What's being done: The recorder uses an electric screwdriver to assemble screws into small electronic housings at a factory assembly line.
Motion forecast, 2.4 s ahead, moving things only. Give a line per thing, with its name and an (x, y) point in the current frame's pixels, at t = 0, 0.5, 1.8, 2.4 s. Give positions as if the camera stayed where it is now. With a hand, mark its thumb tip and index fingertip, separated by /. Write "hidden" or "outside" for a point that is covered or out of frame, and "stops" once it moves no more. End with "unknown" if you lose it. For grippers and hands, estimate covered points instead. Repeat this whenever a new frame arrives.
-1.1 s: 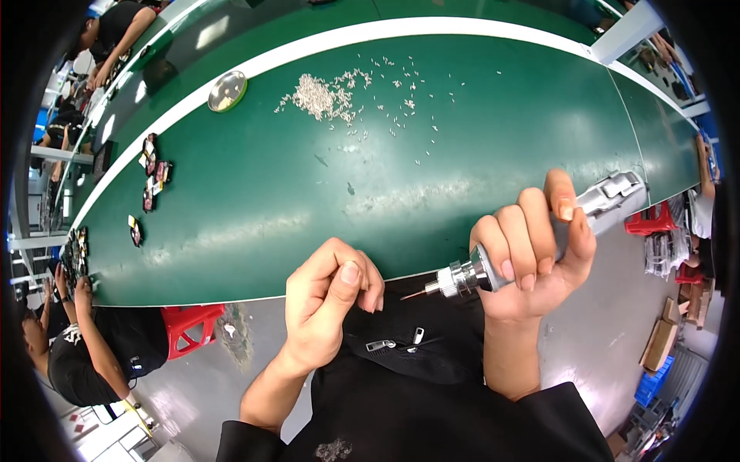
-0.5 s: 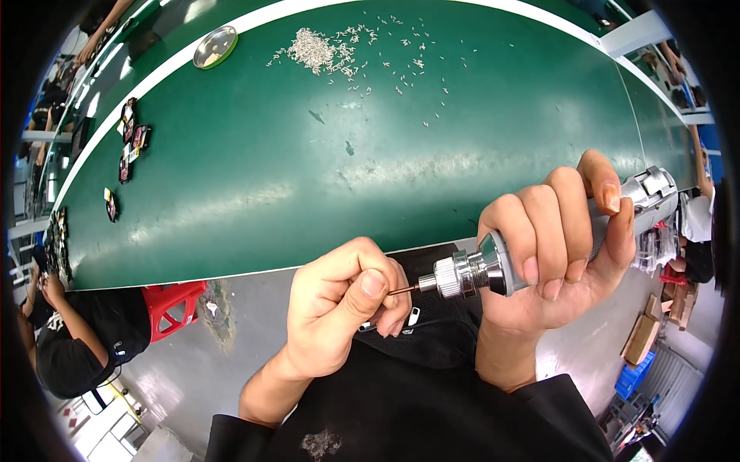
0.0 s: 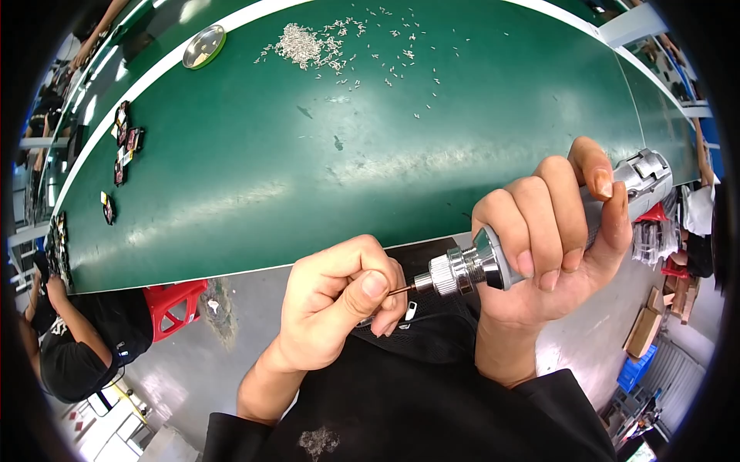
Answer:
silver electric screwdriver: (557, 232) (560, 206) (561, 181) (530, 224)
small black electronic housing with yellow-white tag: hidden hidden outside (349, 189)
left hand: (377, 271)/(382, 298) (409, 255)/(403, 265) (269, 0)/outside (335, 209)/(341, 170)
right hand: (628, 188)/(607, 193) (610, 172)/(594, 172) (552, 167)/(542, 169) (543, 201)/(532, 205)

